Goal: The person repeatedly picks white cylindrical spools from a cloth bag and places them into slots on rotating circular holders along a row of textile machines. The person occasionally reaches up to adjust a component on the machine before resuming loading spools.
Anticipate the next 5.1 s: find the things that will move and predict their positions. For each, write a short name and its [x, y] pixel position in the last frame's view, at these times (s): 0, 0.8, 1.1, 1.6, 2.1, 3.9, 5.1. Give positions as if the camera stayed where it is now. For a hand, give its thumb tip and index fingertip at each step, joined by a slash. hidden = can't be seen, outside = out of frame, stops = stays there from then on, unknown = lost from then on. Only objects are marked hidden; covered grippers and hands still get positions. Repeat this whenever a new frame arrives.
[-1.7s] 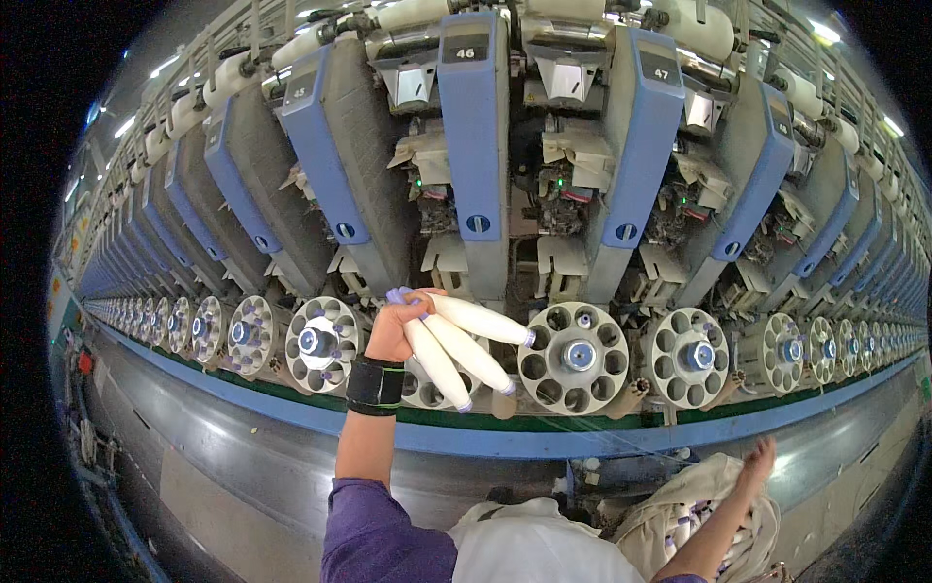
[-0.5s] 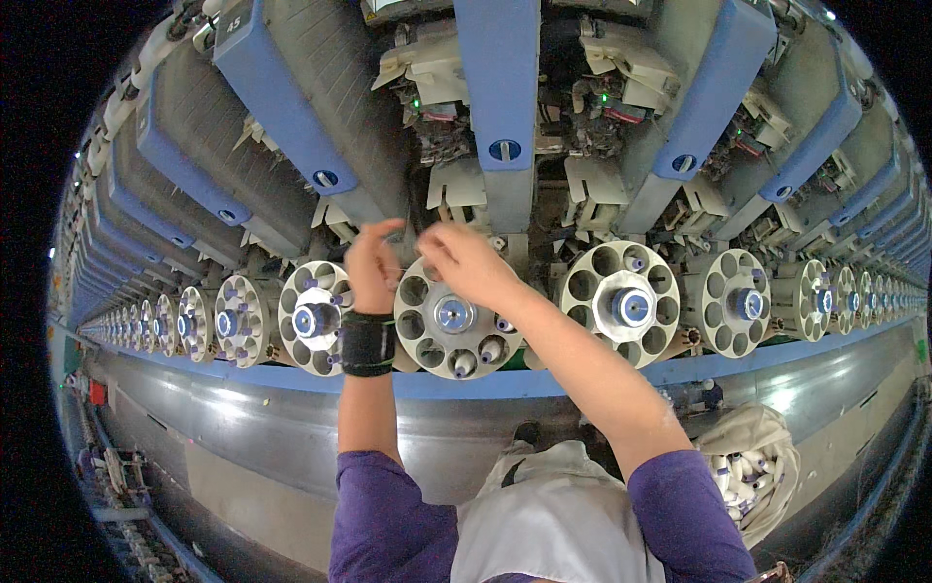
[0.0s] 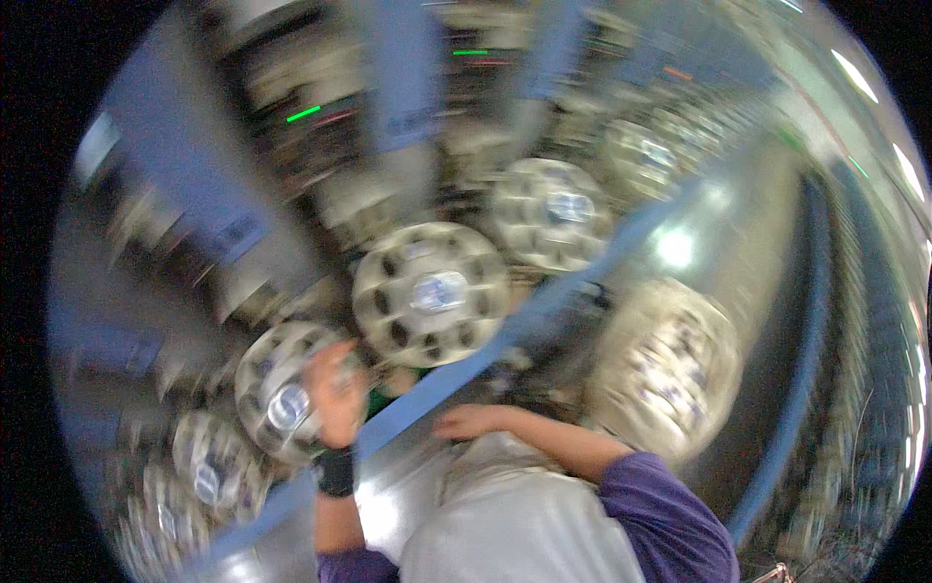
bunch of white yarn spools: hidden [677, 408] [672, 402] [694, 379] [602, 386] [546, 342] [523, 296]
left hand: [342, 374]/[338, 354] [681, 404]/[683, 400] [648, 415]/[652, 402] [706, 358]/[699, 354] [590, 331]/[598, 337] [385, 360]/[400, 351] [421, 314]/[428, 307]
right hand: [445, 434]/[445, 430] [678, 429]/[673, 417] [675, 412]/[675, 401] [695, 380]/[694, 370] [602, 351]/[592, 355] [643, 257]/[646, 255] [525, 220]/[491, 217]

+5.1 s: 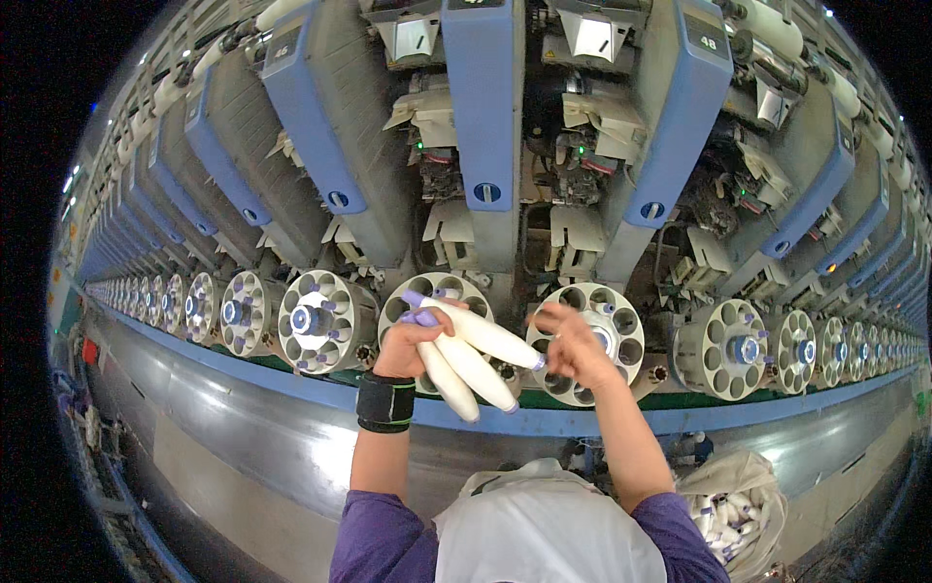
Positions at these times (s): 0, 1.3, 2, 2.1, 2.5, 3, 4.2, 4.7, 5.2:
bunch of white yarn spools: [469, 357] [437, 334] [341, 331] stops
bunch of white yarn spools: hidden hidden hidden hidden hidden hidden [693, 542] [629, 464] [548, 325]
left hand: [433, 331]/[443, 332] [383, 306]/[393, 305] [400, 282]/[433, 276] [365, 266]/[396, 269] [379, 287]/[381, 275] [660, 522]/[661, 519] [678, 534]/[694, 512] [632, 448]/[647, 437] [520, 279]/[532, 273]
right hand: [563, 327]/[549, 310] [535, 363]/[525, 377] [428, 278]/[426, 289] [498, 262]/[493, 265] [646, 455]/[645, 455] [687, 569]/[698, 561] [711, 528]/[723, 524] [654, 433]/[662, 411] [569, 373]/[563, 346]

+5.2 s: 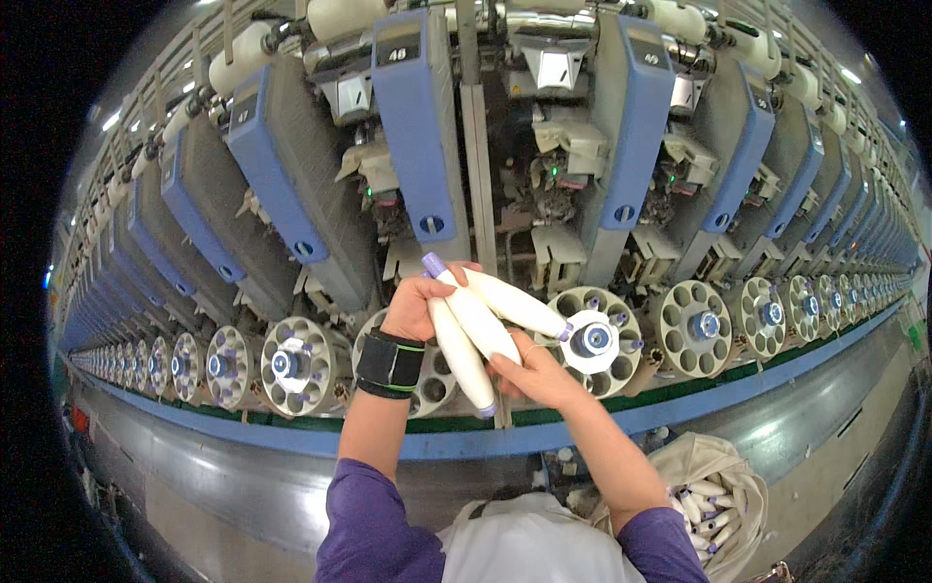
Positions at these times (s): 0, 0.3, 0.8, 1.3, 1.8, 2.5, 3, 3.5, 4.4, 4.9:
bunch of white yarn spools: [478, 326] [484, 294] [489, 326] [498, 349] [402, 359] [396, 348] [407, 356] [426, 358] [371, 373] [406, 385]
left hand: [443, 290]/[454, 283] [437, 255]/[452, 244] [436, 298]/[448, 283] [444, 327]/[451, 312] [347, 355]/[350, 340] [341, 340]/[348, 332] [384, 347]/[382, 341] [431, 370]/[429, 347] [308, 331]/[320, 329] [384, 357]/[386, 352]
right hand: [504, 367]/[500, 347] [525, 442]/[518, 442] [738, 413]/[736, 421] [610, 414]/[598, 378] [638, 360]/[633, 367] [437, 400]/[440, 411] [482, 300]/[477, 314] [484, 317]/[479, 329] [437, 371]/[442, 385] [467, 335]/[462, 348]

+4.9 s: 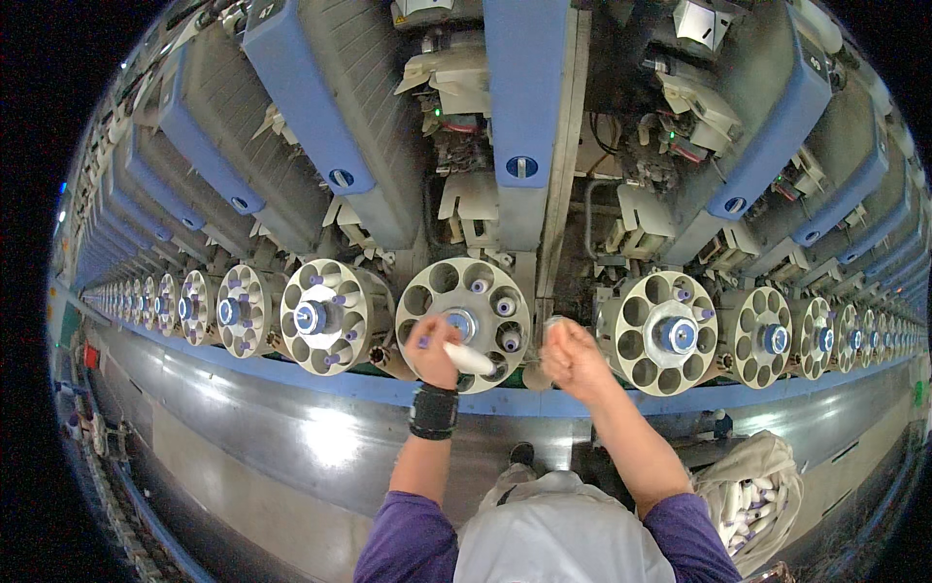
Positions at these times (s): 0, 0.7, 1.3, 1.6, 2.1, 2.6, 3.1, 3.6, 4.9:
bunch of white yarn spools: hidden hidden hidden [722, 516] [777, 511] [736, 419] [699, 378] [748, 357] [760, 336]
left hand: [443, 325]/[444, 317] [419, 301]/[422, 296] [722, 485]/[724, 472] [709, 475]/[703, 466] [756, 476]/[750, 469] [786, 420]/[796, 395] [726, 368]/[732, 364] [776, 359]/[781, 352] [780, 330]/[780, 318]
right hand: [563, 322]/[555, 338] [472, 354]/[474, 342] [715, 545]/[726, 541] [734, 519]/[737, 519] [804, 500]/[800, 496] [784, 403]/[768, 401] [745, 428]/[738, 422] [759, 451]/[745, 456] [827, 400]/[822, 413]

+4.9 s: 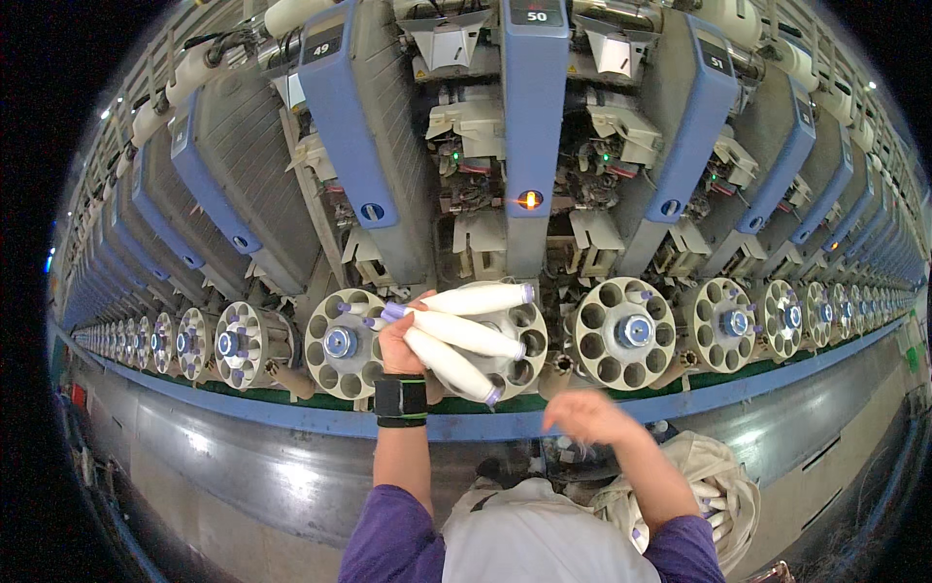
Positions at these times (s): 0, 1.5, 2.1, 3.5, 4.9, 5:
bunch of white yarn spools: [463, 334] [477, 295] [468, 281] [516, 310] stops
left hand: [410, 316]/[422, 305] [436, 248]/[440, 243] [419, 239]/[422, 239] [458, 401]/[465, 407] [671, 524]/[674, 518] [689, 528]/[696, 521]
right hand: [553, 409]/[549, 427] [551, 312]/[548, 328] [608, 276]/[610, 293] [528, 210]/[532, 203] [675, 559]/[668, 558] [674, 568]/[672, 565]

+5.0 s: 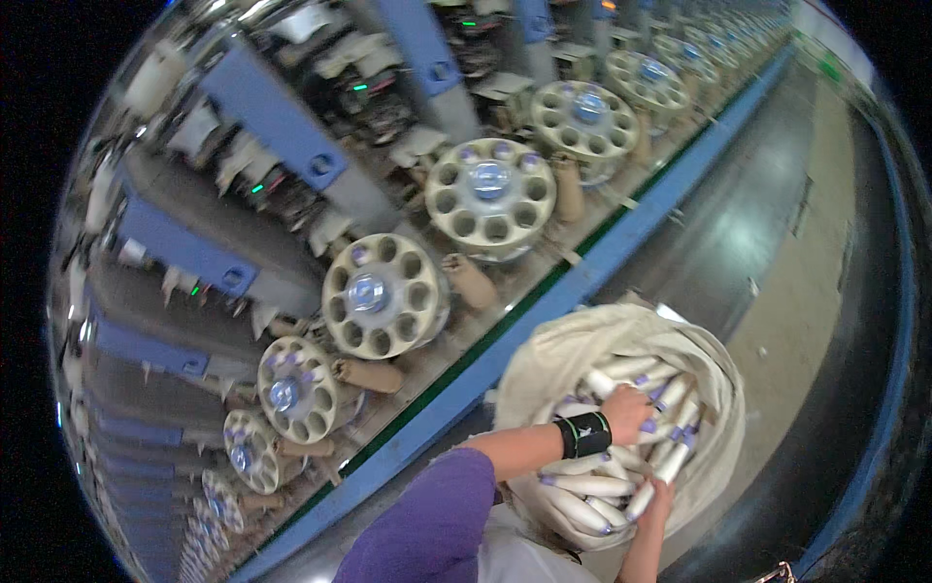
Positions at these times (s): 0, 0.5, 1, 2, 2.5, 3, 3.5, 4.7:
bunch of white yarn spools: [644, 427] [382, 465] [236, 494] [217, 462] [225, 460] [224, 461] [227, 466] hidden
left hand: [634, 432]/[639, 419] [378, 447]/[392, 424] [227, 470]/[232, 470] [220, 452]/[221, 445] [225, 451]/[226, 443] [252, 463]/[246, 455] [227, 442]/[238, 431] [655, 428]/[659, 416]
right hand: [659, 476]/[662, 470] [451, 451]/[463, 439] [309, 500]/[318, 506] [401, 434]/[402, 444] [273, 415]/[283, 420] [272, 484]/[282, 491] [233, 437]/[242, 439] [701, 409]/[715, 402]

